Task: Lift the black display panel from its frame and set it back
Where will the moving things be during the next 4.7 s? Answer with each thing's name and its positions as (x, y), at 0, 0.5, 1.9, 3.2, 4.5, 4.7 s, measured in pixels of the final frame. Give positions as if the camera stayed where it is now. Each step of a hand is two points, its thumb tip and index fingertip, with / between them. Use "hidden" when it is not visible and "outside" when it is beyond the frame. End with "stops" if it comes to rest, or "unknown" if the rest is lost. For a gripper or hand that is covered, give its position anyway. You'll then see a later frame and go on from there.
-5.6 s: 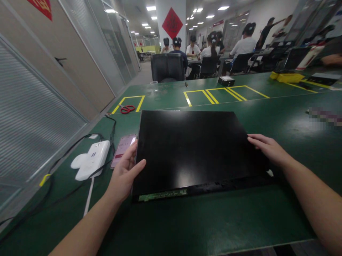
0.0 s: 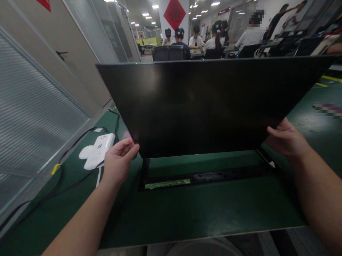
black display panel: (206, 108) (203, 133) (186, 142) (199, 145) stops
left hand: (141, 147)/(134, 143) (150, 153)/(143, 150) unknown
right hand: (261, 129)/(267, 113) (254, 132)/(253, 121) (252, 126)/(247, 125) unknown

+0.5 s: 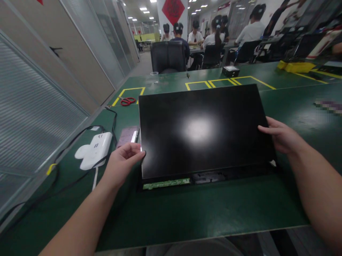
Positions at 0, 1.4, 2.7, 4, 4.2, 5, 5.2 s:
black display panel: (203, 132) (185, 141) (199, 144) stops
right hand: (255, 131)/(254, 119) (253, 124)/(248, 124) unknown

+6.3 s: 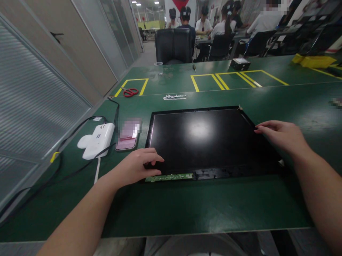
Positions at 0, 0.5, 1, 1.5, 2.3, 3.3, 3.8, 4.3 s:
left hand: (160, 170)/(163, 165) (160, 168)/(167, 169) (160, 168)/(166, 170) (162, 168)/(166, 167) (149, 150)/(151, 141) (148, 148)/(150, 139) (147, 142)/(142, 135) (150, 141)/(145, 133)

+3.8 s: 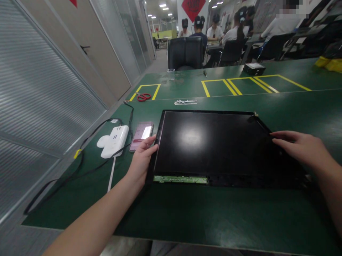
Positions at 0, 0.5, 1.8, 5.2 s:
black display panel: (218, 142) (218, 142) (225, 127) (329, 119)
left hand: (160, 145)/(155, 138) (163, 144)/(158, 136) (159, 143)/(161, 126) (164, 155)/(170, 151)
right hand: (273, 139)/(271, 138) (274, 139)/(271, 138) (304, 126)/(288, 118) outside

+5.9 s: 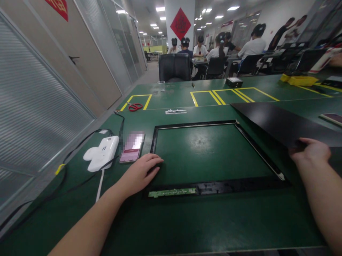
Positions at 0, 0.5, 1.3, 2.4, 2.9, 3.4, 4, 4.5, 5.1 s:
black display panel: (287, 124) (283, 123) (237, 122) (209, 127) (205, 139) (205, 142) (206, 144) stops
left hand: (158, 167)/(165, 164) (157, 167)/(165, 164) (151, 153)/(151, 144) (146, 153)/(140, 146) (151, 154)/(148, 141) (154, 159)/(150, 144) (157, 162)/(153, 145) stops

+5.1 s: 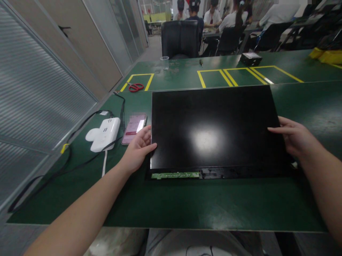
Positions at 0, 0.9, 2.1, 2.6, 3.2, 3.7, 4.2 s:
black display panel: (214, 128) (213, 128) (214, 130) (214, 130) (214, 129) (213, 134) (212, 136)
left hand: (159, 144)/(155, 126) (160, 145)/(156, 126) (160, 146)/(157, 127) (161, 146)/(160, 127) (160, 147)/(159, 128) (160, 147)/(163, 133) (160, 147)/(163, 138)

